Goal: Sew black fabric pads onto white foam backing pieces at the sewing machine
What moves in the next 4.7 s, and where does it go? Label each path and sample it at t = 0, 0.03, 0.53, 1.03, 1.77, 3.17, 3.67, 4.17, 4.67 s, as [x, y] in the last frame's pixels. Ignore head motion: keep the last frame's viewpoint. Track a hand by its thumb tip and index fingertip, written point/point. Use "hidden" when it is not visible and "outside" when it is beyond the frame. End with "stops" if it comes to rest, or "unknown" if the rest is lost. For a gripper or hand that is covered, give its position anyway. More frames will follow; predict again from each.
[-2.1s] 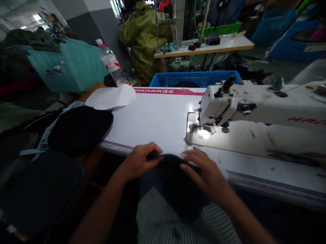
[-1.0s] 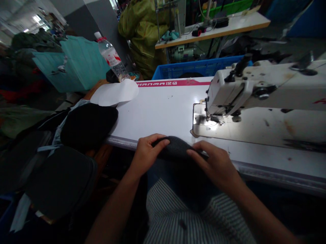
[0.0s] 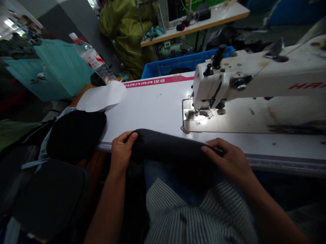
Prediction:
black oval fabric cover: [171, 147] [171, 147] [168, 147] [177, 146] [178, 139] [178, 135] [177, 134] [176, 118] [177, 103]
left hand: [138, 133]/[138, 134] [137, 133]/[138, 134] [133, 132]/[135, 133] [191, 111]/[193, 109] [189, 105]/[190, 102] [190, 167]/[194, 167] [196, 153]/[202, 146] [195, 133]/[200, 127] [192, 124]/[195, 121]
right hand: [203, 147]/[206, 149] [203, 147]/[206, 149] [200, 150]/[206, 147] [200, 165]/[195, 151] [202, 156]/[197, 145] [208, 169]/[202, 159] [208, 169]/[201, 160] [205, 145]/[198, 139] [201, 121]/[195, 121]

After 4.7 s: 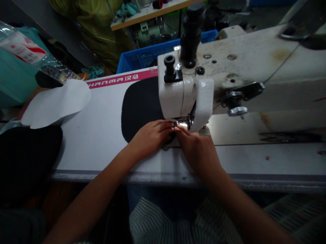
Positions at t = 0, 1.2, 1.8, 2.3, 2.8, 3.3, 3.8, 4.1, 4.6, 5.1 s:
black oval fabric cover: [149, 110] [138, 135] [137, 138] [138, 139] [136, 141] [138, 140] [139, 140] [139, 140] [140, 136] [139, 132]
left hand: [170, 138]/[174, 132] [174, 133]/[175, 134] [170, 137]/[175, 126] [161, 173]/[165, 157] [155, 165]/[164, 159] [161, 167]/[171, 161] [162, 164]/[172, 159] [162, 166]/[171, 160] [161, 160]/[172, 155] [172, 139]/[177, 131]
right hand: [180, 135]/[175, 133] [186, 136]/[181, 134] [188, 138]/[180, 129] [185, 169]/[174, 161] [175, 175]/[170, 171] [172, 178]/[168, 167] [172, 178]/[167, 166] [172, 178]/[167, 168] [180, 156]/[177, 147] [184, 138]/[179, 130]

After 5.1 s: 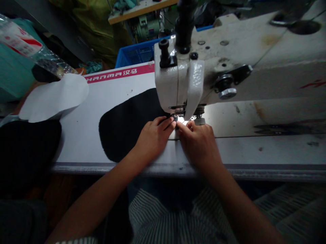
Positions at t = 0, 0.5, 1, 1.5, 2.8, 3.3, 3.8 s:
black oval fabric cover: [138, 125] [135, 128] [137, 126] [139, 134] [144, 139] stops
left hand: [170, 132]/[175, 124] [163, 130]/[171, 123] [167, 133]/[173, 125] [171, 133]/[173, 123] [149, 173]/[162, 161] [149, 173]/[165, 164] [151, 174]/[165, 163]
right hand: [181, 131]/[177, 123] [175, 139]/[168, 131] [173, 138]/[170, 133] [177, 134]/[175, 130] [171, 185]/[164, 174] [172, 186]/[166, 177] [176, 181]/[171, 168]

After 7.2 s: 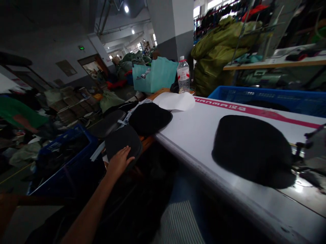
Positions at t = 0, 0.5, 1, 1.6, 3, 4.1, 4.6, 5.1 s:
black oval fabric cover: [252, 150] [252, 150] [252, 150] [252, 150] [267, 143] [261, 154] [257, 153] [257, 151]
white oval backing sheet: hidden hidden [254, 243] [249, 218] outside [292, 226] [287, 217] [269, 194]
dark grey oval foam pad: [122, 144] [124, 146] [184, 172] hidden hidden hidden hidden hidden
left hand: [133, 156]/[131, 149] [128, 156]/[131, 153] [166, 155]/[167, 158] [212, 170]/[210, 169] [247, 160]/[250, 161] [250, 182]/[249, 180] [231, 155]/[220, 162] [230, 156]/[217, 161]

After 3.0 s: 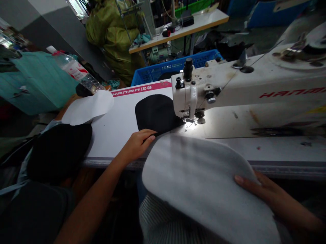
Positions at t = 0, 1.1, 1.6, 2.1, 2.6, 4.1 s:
black oval fabric cover: [158, 115] [157, 126] stops
white oval backing sheet: [206, 186] [185, 167] [182, 163] [171, 154] [169, 153] hidden
left hand: [154, 137]/[159, 134] [161, 153]/[162, 150] [144, 140]/[145, 148] [143, 142]/[142, 150] [144, 143]/[142, 152] [143, 143]/[141, 153]
right hand: [235, 173]/[231, 177] [194, 169]/[193, 164] [191, 166]/[190, 161] [174, 155]/[178, 163] [192, 146]/[195, 143] [170, 138]/[168, 142]

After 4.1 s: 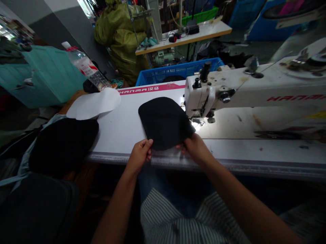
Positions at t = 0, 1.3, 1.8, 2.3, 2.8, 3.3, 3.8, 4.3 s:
black oval fabric cover: [166, 124] [167, 125] [167, 119] [167, 117] [163, 119] [163, 131] stops
left hand: [153, 139]/[149, 149] [190, 150]/[195, 134] [182, 136]/[191, 132] [181, 139]/[190, 133] [190, 133]/[192, 124] [187, 137]/[188, 126] [187, 138]/[194, 131] [187, 136]/[192, 129]
right hand: [180, 135]/[177, 140] [192, 145]/[191, 145] [192, 145]/[189, 139] [195, 140]/[191, 132] [195, 133]/[192, 127] [196, 138]/[191, 134] [193, 140]/[192, 137] [195, 142]/[191, 138]

